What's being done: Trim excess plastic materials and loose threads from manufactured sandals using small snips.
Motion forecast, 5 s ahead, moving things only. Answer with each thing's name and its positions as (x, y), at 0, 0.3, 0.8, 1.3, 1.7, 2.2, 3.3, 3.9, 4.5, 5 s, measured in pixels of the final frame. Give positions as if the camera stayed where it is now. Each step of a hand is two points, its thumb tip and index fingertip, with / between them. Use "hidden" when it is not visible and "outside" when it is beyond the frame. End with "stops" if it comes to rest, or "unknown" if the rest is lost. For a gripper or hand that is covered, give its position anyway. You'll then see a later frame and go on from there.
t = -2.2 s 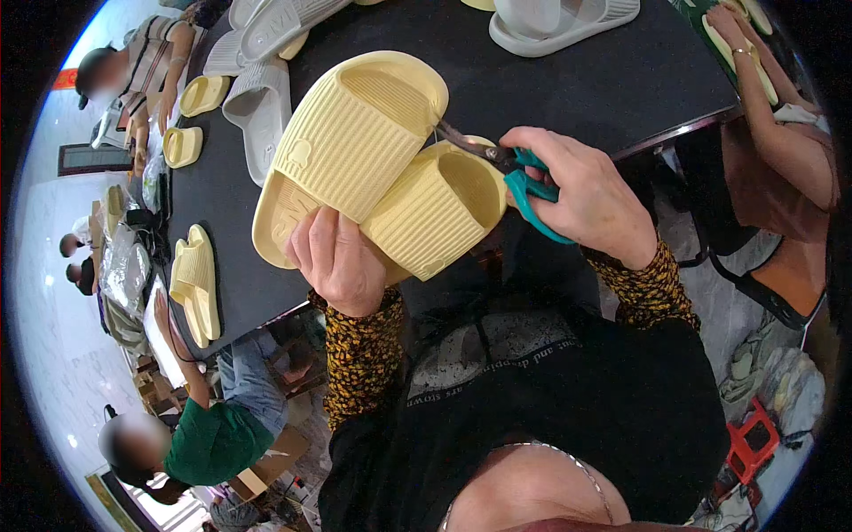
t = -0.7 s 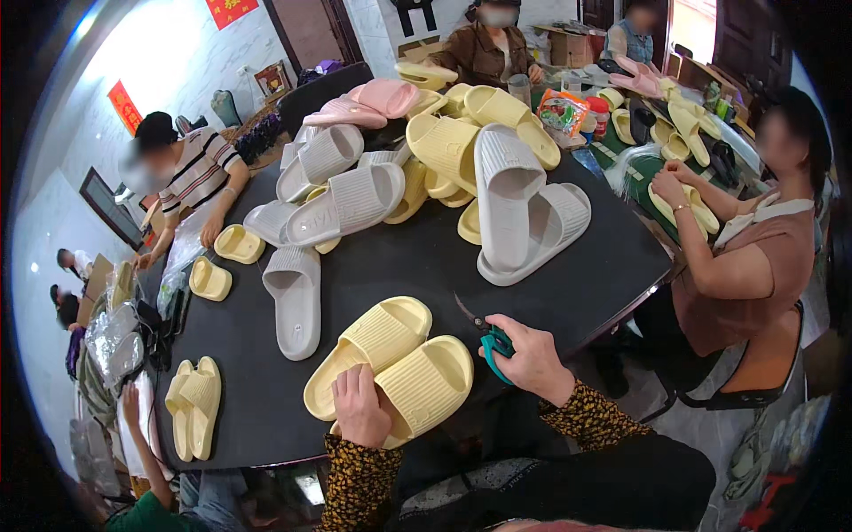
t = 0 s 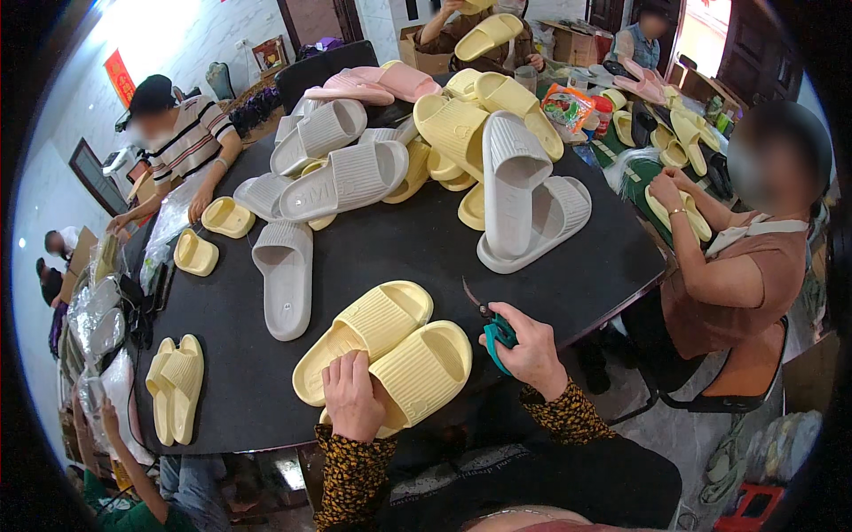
teal-handled snips: (494, 327) (491, 327) (491, 332) (493, 331) (509, 331) (530, 331) (535, 321) (521, 336) (516, 339) (521, 330)
pair of yellow slide sandals: (386, 356) (385, 358) (382, 358) (376, 337) (392, 287) (534, 225) stops
pair of grey slide sandals: (280, 250) (280, 250) (280, 250) (280, 250) (280, 250) (280, 250) (282, 250) (281, 248) (257, 282) (344, 340)
left hand: (372, 378)/(364, 356) (361, 375)/(360, 357) (359, 374)/(361, 358) (341, 343)/(344, 334) (360, 283)/(360, 277) (525, 194)/(524, 181) (309, 290)/(285, 277) (313, 285)/(284, 265) (259, 327)/(243, 293) (321, 424)/(324, 372)
right hand: (485, 338)/(495, 306) (483, 337)/(492, 305) (484, 345)/(493, 311) (486, 343)/(494, 309) (493, 343)/(506, 304) (510, 339)/(522, 305) (517, 328)/(529, 293) (505, 339)/(520, 305) (497, 345)/(512, 310) (503, 338)/(516, 303)

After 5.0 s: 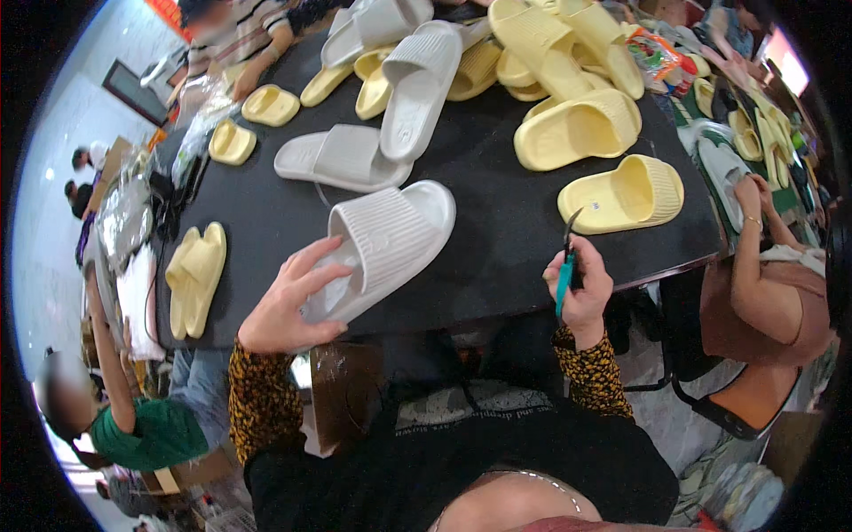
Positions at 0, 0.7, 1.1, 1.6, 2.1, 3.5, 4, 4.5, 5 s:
teal-handled snips: (567, 266) (567, 278) (562, 270) (555, 274) (555, 271) (562, 272) (556, 264) (514, 317) (496, 337)
pair of grey slide sandals: (375, 239) (367, 209) (358, 198) (364, 232) (299, 237) (379, 251) (389, 255) stops
left hand: (335, 329)/(347, 272) (318, 235)/(308, 195) (340, 187)/(321, 144) (328, 220)/(331, 210) (257, 243)/(254, 233) (360, 266)/(343, 244) (367, 255)/(354, 254) (361, 262)/(348, 257) (362, 266)/(347, 260)
right hand: (547, 270)/(569, 235) (547, 275)/(568, 241) (543, 270)/(564, 237) (533, 280)/(558, 244) (535, 273)/(559, 238) (540, 274)/(563, 240) (534, 273)/(557, 237) (501, 332)/(511, 292) (485, 354)/(492, 311)

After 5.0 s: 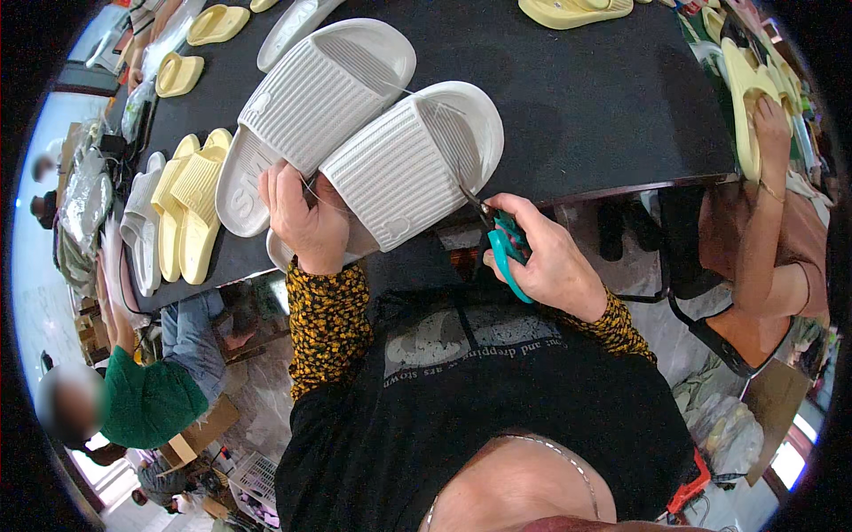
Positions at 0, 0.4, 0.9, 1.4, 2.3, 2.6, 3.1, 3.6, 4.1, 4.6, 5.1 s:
teal-handled snips: (501, 237) (499, 232) (502, 232) (503, 226) (508, 192) (494, 169) (507, 158) (525, 155) (508, 174) (531, 153) (535, 160)
pair of grey slide sandals: (359, 140) (359, 141) (361, 144) (362, 142) (373, 158) (365, 161) (369, 166) (342, 120) (349, 127) (350, 129) (383, 126)
left hand: (329, 161)/(309, 156) (335, 164)/(312, 158) (338, 166)/(316, 162) (337, 166)/(317, 158) (361, 208)/(354, 196) (375, 219)/(366, 203) (358, 213)/(351, 202) (313, 140)/(299, 122) (318, 149)/(291, 104) (317, 142)/(325, 89) (333, 107)/(337, 71)
right hand: (488, 257)/(495, 204) (487, 252)/(490, 200) (490, 247)/(492, 200) (492, 242)/(493, 197) (504, 214)/(507, 158) (499, 193)/(498, 138) (493, 180)/(499, 122) (506, 172)/(518, 123) (491, 190)/(497, 138) (515, 174)/(517, 130) (522, 172)/(526, 128)

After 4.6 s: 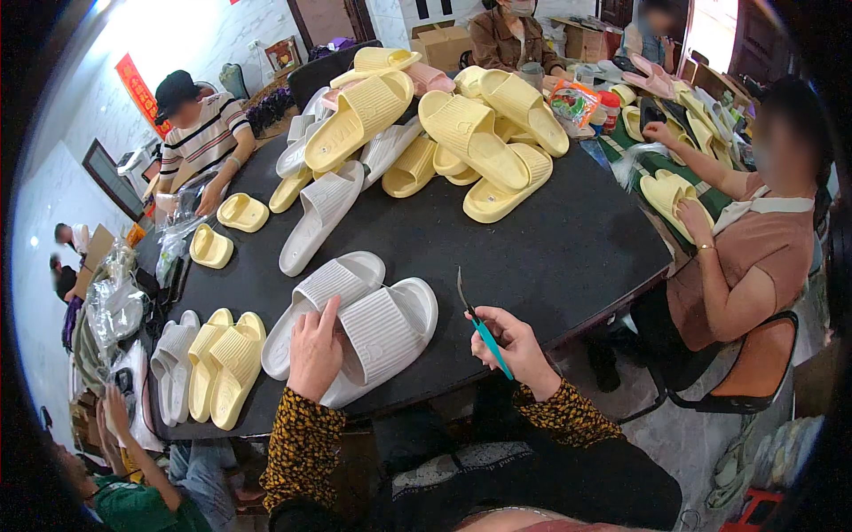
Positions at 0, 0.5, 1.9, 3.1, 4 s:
teal-handled snips: (482, 330) (485, 334) (511, 340) (499, 336) (505, 336)
pair of grey slide sandals: (354, 327) (374, 325) (523, 202) (537, 225) (537, 225)
pair of yellow slide sandals: (225, 366) (225, 366) (225, 366) (273, 331) (355, 321)
left hand: (331, 335)/(334, 297) (341, 310)/(342, 283) (471, 189)/(483, 171) (247, 331)/(244, 333) (325, 340)/(316, 329)
right hand: (472, 348)/(470, 316) (476, 346)/(475, 313) (498, 352)/(499, 307) (485, 352)/(486, 315) (488, 350)/(491, 309)

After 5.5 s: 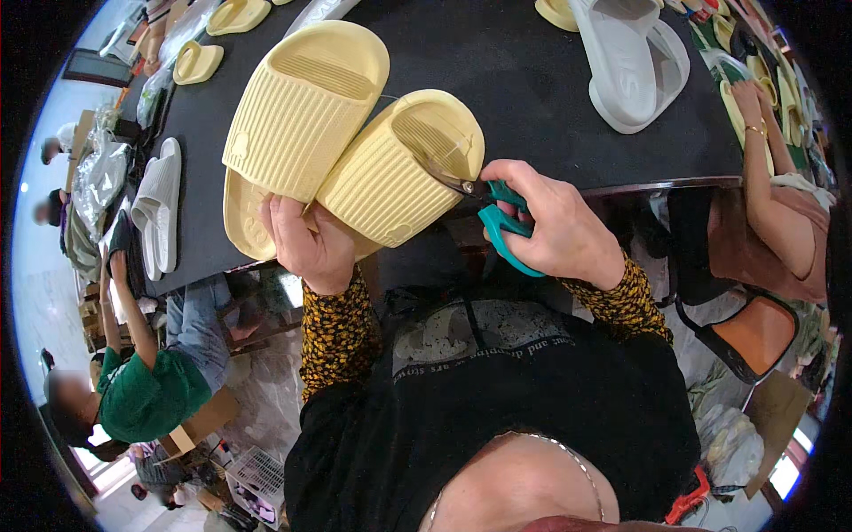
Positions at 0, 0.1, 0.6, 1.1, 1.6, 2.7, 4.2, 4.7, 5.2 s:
teal-handled snips: (491, 203) (490, 203) (490, 200) (489, 200) (490, 198) (491, 144) (533, 130) (534, 140) (528, 137)
pair of yellow slide sandals: (346, 149) (347, 149) (349, 150) (350, 150) (351, 150) (363, 156) (345, 154) (353, 138) (352, 126)
left hand: (313, 195)/(299, 176) (315, 195)/(301, 176) (314, 193)/(302, 176) (316, 193)/(304, 174) (316, 193)/(303, 170) (373, 198)/(373, 179) (348, 170)/(327, 147) (347, 180)/(331, 162) (309, 165)/(311, 168)
right hand: (492, 227)/(492, 181) (492, 225)/(492, 179) (494, 219)/(493, 177) (494, 219)/(492, 178) (498, 215)/(489, 173) (503, 166)/(491, 118) (522, 144)/(545, 108) (525, 154)/(544, 115) (518, 153)/(536, 112)

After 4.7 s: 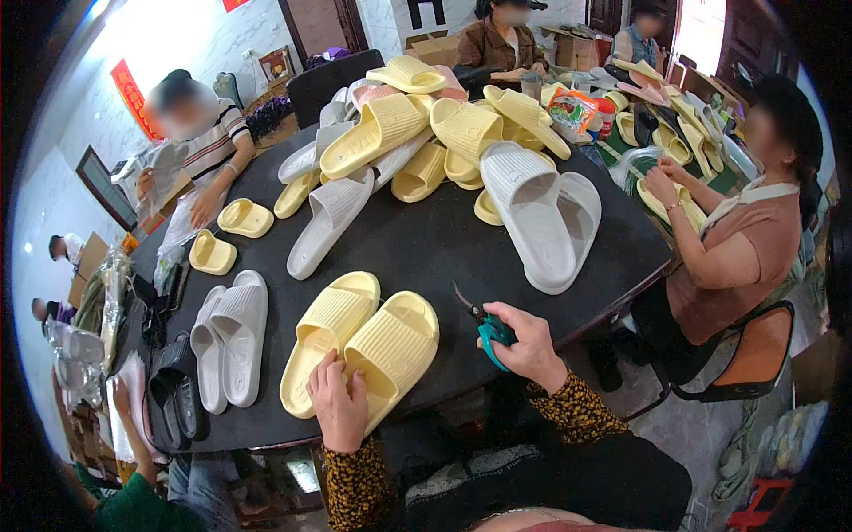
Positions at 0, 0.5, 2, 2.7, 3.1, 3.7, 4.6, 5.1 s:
teal-handled snips: (487, 326) (482, 326) (445, 385) (407, 409) (403, 398) (392, 403) (418, 395) (439, 379)
left hand: (355, 379)/(342, 365) (327, 367)/(328, 370) (328, 371)/(338, 372) (323, 380)/(335, 381) (331, 375)/(338, 372) (338, 383)/(341, 379) (283, 395)/(290, 387) (260, 483)/(262, 477)
right hand: (483, 338)/(490, 306) (479, 339)/(483, 306) (437, 407)/(427, 365) (400, 423)/(384, 408) (399, 417)/(384, 398) (388, 422)/(373, 400) (412, 415)/(397, 385) (428, 391)/(421, 366)

